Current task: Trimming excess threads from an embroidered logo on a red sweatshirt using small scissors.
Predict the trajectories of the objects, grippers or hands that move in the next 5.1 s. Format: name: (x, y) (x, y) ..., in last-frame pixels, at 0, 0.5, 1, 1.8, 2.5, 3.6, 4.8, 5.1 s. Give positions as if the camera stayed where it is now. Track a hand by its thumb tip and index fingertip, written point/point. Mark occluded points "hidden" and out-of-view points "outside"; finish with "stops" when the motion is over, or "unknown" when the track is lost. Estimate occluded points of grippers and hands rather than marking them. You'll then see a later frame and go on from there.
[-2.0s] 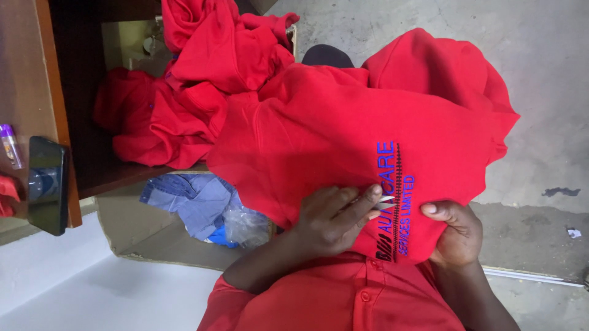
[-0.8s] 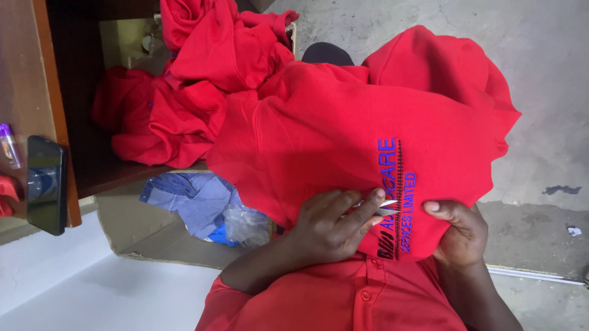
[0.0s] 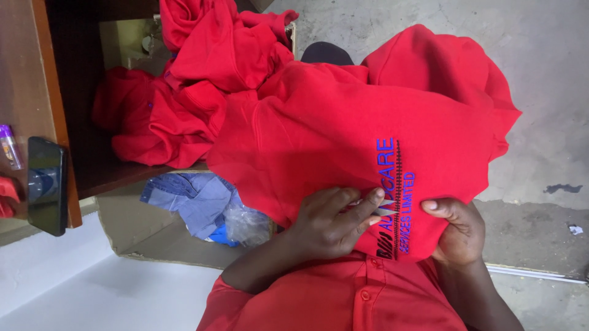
right hand: (428, 209)/(398, 180) (425, 211)/(391, 184) (427, 211)/(395, 175) (425, 209)/(403, 185) (429, 205)/(408, 171) (428, 203)/(412, 170) (428, 205)/(409, 168) (427, 206)/(402, 176)

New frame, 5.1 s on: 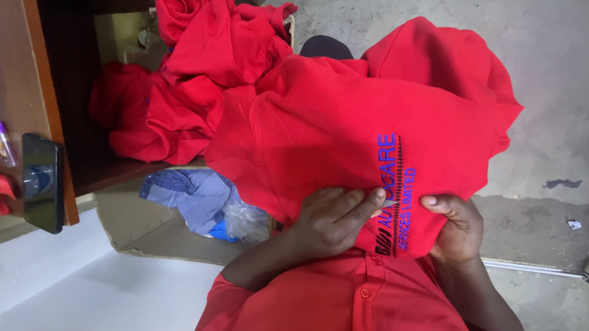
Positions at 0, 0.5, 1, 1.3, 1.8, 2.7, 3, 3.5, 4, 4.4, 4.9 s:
left hand: (380, 206)/(381, 193) (379, 205)/(381, 189) (385, 217)/(382, 193) (384, 216)/(384, 195) (388, 208)/(385, 194) (378, 220)/(377, 194) (380, 219)/(379, 195) (382, 215)/(381, 193) (370, 204)/(384, 193) (381, 208)/(379, 192) (383, 207)/(383, 192)
right hand: (428, 203)/(403, 173) (430, 200)/(411, 177) (429, 202)/(417, 188) (427, 201)/(408, 184) (429, 202)/(404, 172) (431, 199)/(416, 161) (429, 200)/(414, 163) (428, 197)/(397, 172) (430, 194)/(404, 168) (428, 199)/(405, 166) (429, 201)/(407, 173)

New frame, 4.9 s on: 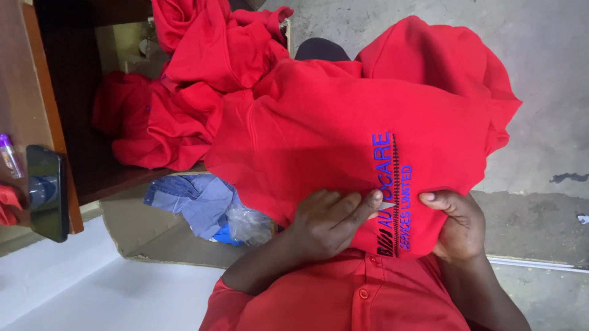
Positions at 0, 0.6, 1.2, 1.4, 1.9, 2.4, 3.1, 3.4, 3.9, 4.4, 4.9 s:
left hand: (379, 207)/(377, 193) (375, 221)/(375, 196) (379, 218)/(377, 198) (371, 214)/(382, 197) (377, 212)/(377, 196) (378, 226)/(374, 202) (381, 224)/(378, 201) (366, 219)/(383, 203) (365, 221)/(381, 202) (373, 226)/(380, 204) (367, 222)/(382, 206)
right hand: (426, 200)/(404, 172) (427, 197)/(402, 173) (425, 193)/(402, 174) (428, 194)/(410, 173) (427, 196)/(405, 171) (428, 190)/(415, 177) (426, 188)/(418, 177) (423, 187)/(417, 162) (423, 190)/(422, 164) (432, 190)/(431, 170) (418, 185)/(411, 165)

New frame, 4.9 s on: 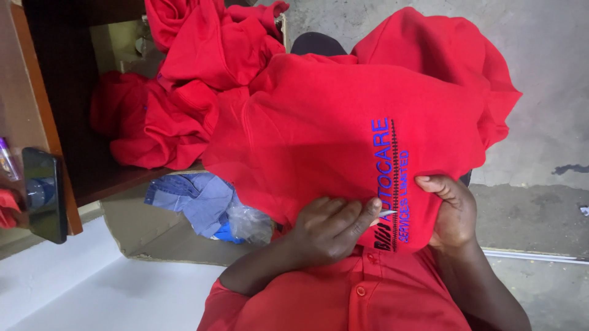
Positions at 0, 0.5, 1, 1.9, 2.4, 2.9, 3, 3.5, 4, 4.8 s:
left hand: (363, 219)/(378, 202) (361, 223)/(378, 202) (369, 230)/(376, 205) (372, 228)/(376, 204) (373, 228)/(380, 201) (362, 223)/(381, 205) (362, 221)/(377, 205) (367, 218)/(376, 201) (375, 228)/(379, 205) (368, 224)/(384, 206)
right hand: (415, 181)/(408, 161) (420, 183)/(414, 160) (418, 179)/(411, 157) (414, 178)/(409, 160) (417, 178)/(410, 160) (414, 178)/(405, 162) (413, 178)/(404, 159) (415, 178)/(406, 161) (430, 181)/(429, 164) (427, 180)/(424, 169)

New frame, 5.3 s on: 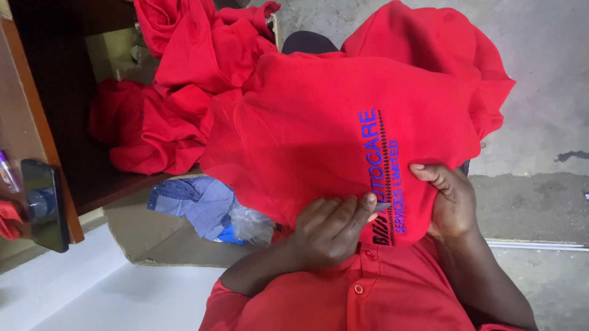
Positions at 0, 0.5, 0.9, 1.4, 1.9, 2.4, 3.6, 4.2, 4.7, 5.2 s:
small thread scissors: (376, 208) (369, 196) (377, 210) (372, 202) (375, 205) (375, 201) (374, 203) (378, 200) (376, 199) (375, 205)
left hand: (363, 218)/(374, 199) (368, 205)/(367, 182) (371, 221)/(376, 198) (368, 214)/(372, 188) (370, 218)/(374, 189) (363, 210)/(372, 189) (369, 213)/(373, 188) (366, 209)/(373, 191) (372, 207)/(369, 189) (377, 215)/(370, 193)
right hand: (424, 172)/(421, 159) (422, 186)/(406, 156) (420, 175)/(420, 157) (417, 174)/(417, 151) (414, 175)/(414, 151) (415, 176)/(415, 153) (416, 179)/(416, 157) (419, 180)/(419, 153) (417, 183)/(417, 152) (418, 171)/(420, 140)

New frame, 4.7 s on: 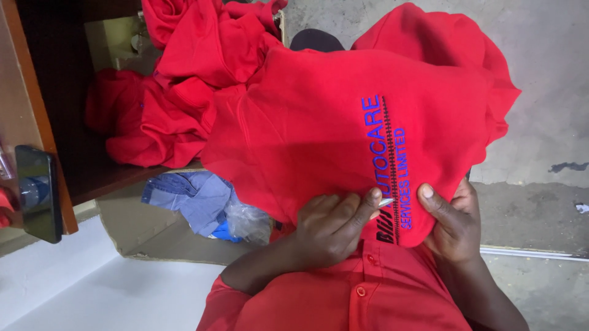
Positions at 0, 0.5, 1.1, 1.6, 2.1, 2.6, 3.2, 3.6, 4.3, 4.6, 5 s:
left hand: (376, 211)/(375, 193) (380, 219)/(376, 197) (380, 221)/(376, 197) (379, 218)/(377, 195) (375, 223)/(381, 197) (372, 218)/(378, 196) (370, 217)/(380, 195) (362, 215)/(381, 195) (365, 220)/(377, 197) (370, 222)/(377, 199) (375, 225)/(382, 199)
right hand: (422, 189)/(423, 158) (424, 177)/(426, 146) (421, 179)/(420, 153) (422, 178)/(425, 147) (418, 177)/(416, 157) (422, 177)/(419, 157) (420, 176)/(416, 158) (421, 177)/(417, 160) (422, 175)/(419, 158) stops

